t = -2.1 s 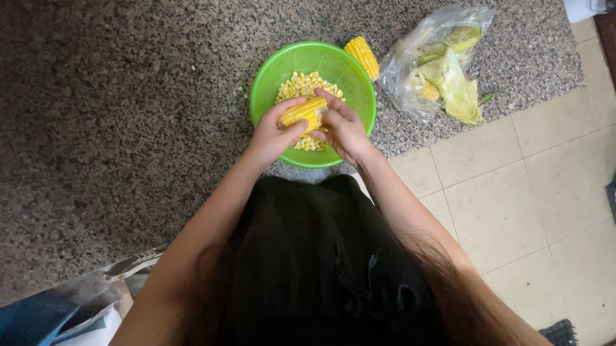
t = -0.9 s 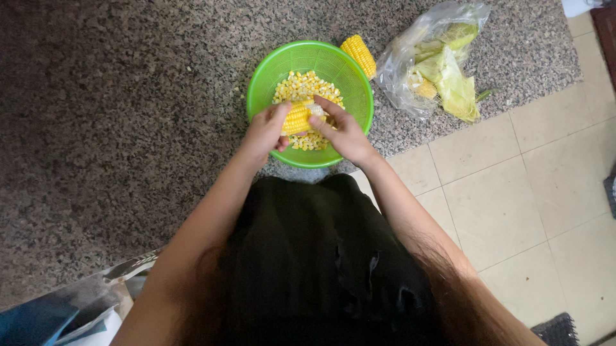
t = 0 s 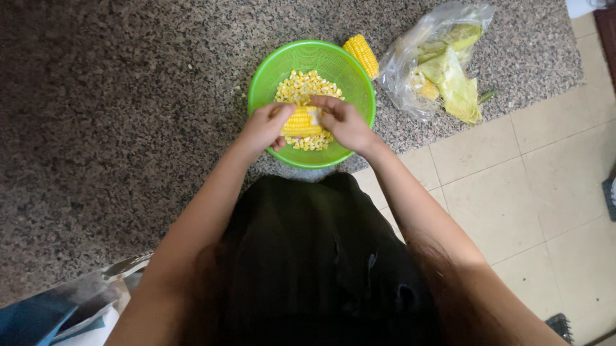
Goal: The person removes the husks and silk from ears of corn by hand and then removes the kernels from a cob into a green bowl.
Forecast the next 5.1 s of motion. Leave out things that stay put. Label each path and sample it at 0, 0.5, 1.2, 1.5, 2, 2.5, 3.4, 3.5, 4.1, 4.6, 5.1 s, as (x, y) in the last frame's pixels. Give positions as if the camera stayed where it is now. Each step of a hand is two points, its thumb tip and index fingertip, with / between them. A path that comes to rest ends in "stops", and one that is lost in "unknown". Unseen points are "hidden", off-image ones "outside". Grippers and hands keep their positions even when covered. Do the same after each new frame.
left hand: (292, 106)/(295, 111) (289, 104)/(295, 114) (294, 113)/(298, 114) (299, 115)/(300, 116) (309, 118)/(300, 111) (296, 103)/(293, 109) (305, 114)/(300, 104) (302, 109)/(301, 102) (305, 123)/(300, 100) (302, 133)/(295, 102) (303, 134)/(293, 103)
right hand: (318, 116)/(309, 98) (314, 111)/(304, 102) (312, 127)/(311, 124) (317, 132)/(318, 126) (320, 122)/(320, 118) (320, 117)/(322, 104) (321, 126)/(317, 112) (325, 122)/(318, 111) (330, 104)/(320, 101) (333, 98)/(319, 91) (313, 97)/(324, 78)

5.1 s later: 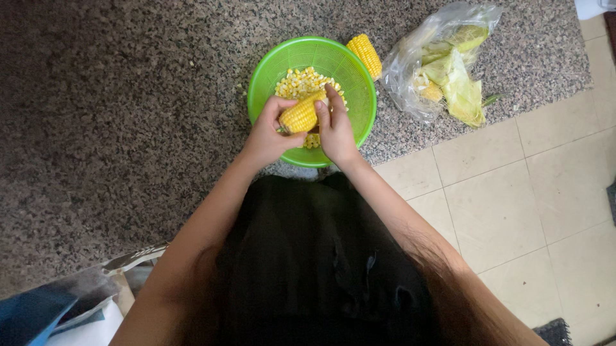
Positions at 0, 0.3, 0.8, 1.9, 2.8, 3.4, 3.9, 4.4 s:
left hand: (305, 136)/(296, 104) (300, 132)/(290, 103) (298, 132)/(287, 103) (300, 137)/(290, 105) (305, 135)/(289, 105) (305, 135)/(290, 104) (307, 129)/(286, 103) (303, 120)/(282, 99)
right hand: (316, 98)/(327, 80) (316, 110)/(323, 85) (328, 110)/(323, 90) (319, 110)/(315, 99) (331, 95)/(319, 91) (319, 104)/(310, 89) (325, 111)/(313, 89) (323, 109)/(320, 80)

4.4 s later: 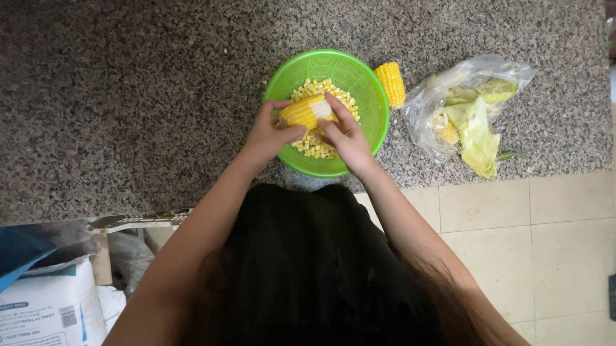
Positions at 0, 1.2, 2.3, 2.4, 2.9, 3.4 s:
partly shelled yellow corn cob half: (307, 113) (299, 118) (309, 129) stops
left hand: (302, 130)/(288, 105) (300, 113)/(294, 98) (313, 124)/(308, 106) (311, 118)/(304, 101) (306, 107)/(299, 97) (309, 111)/(301, 101)
right hand: (324, 125)/(328, 96) (310, 126)/(311, 106) (319, 132)/(311, 113) stops

